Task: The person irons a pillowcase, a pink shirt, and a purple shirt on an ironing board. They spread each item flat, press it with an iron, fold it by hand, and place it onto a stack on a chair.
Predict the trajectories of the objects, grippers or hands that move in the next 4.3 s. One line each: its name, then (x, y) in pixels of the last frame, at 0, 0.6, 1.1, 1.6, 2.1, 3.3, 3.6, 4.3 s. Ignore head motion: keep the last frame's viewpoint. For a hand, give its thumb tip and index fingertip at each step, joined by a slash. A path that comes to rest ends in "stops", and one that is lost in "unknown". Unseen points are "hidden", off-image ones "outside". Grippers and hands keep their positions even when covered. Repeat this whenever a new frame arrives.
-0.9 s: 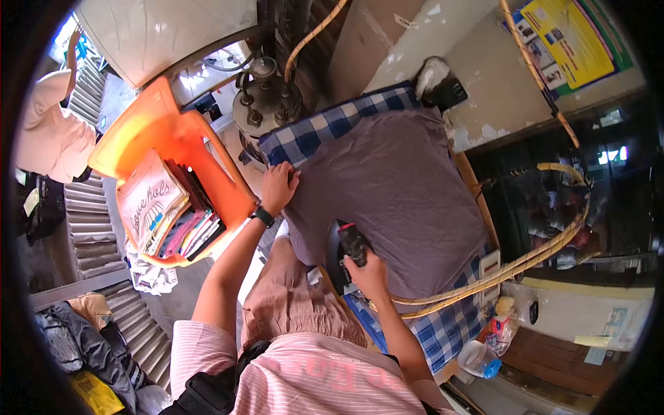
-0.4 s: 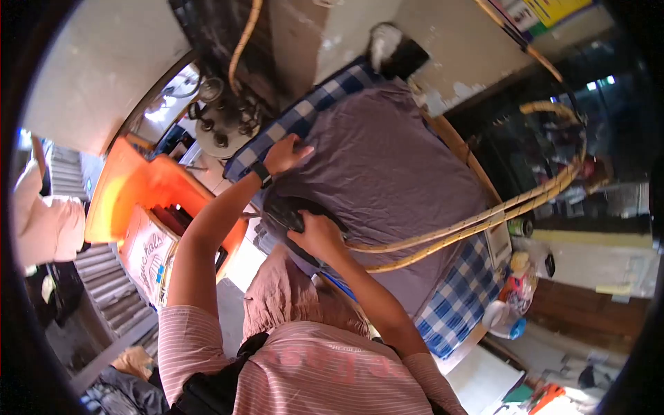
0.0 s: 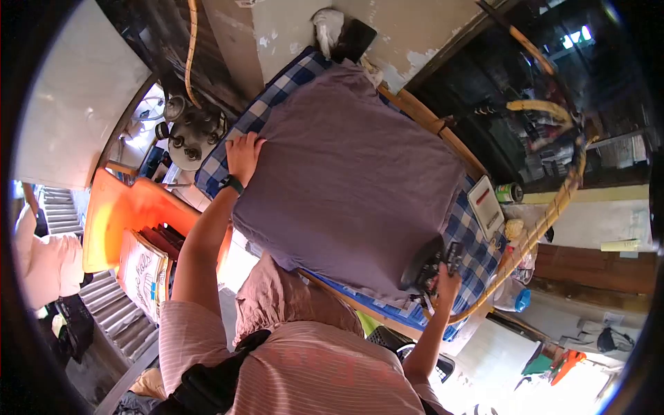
black steam iron: (428, 270) (282, 190) (279, 180) (386, 159) (323, 223) (461, 254) (467, 259) (467, 259)
purple shirt: (348, 182) (335, 155) (346, 140) (340, 156) (361, 177) (354, 193) (352, 197) (369, 163)
left hand: (263, 136)/(253, 138) (292, 100)/(283, 99) (312, 85)/(303, 85) (316, 78)/(312, 73) (257, 134)/(250, 125) (234, 218)/(236, 222) (233, 274)/(227, 274) (270, 147)/(258, 145)
right hand: (441, 262)/(442, 266) (276, 199)/(277, 173) (265, 185)/(276, 170) (391, 145)/(400, 155) (316, 233)/(327, 223) (475, 251)/(487, 246) (403, 317)/(403, 306) (436, 239)/(445, 235)

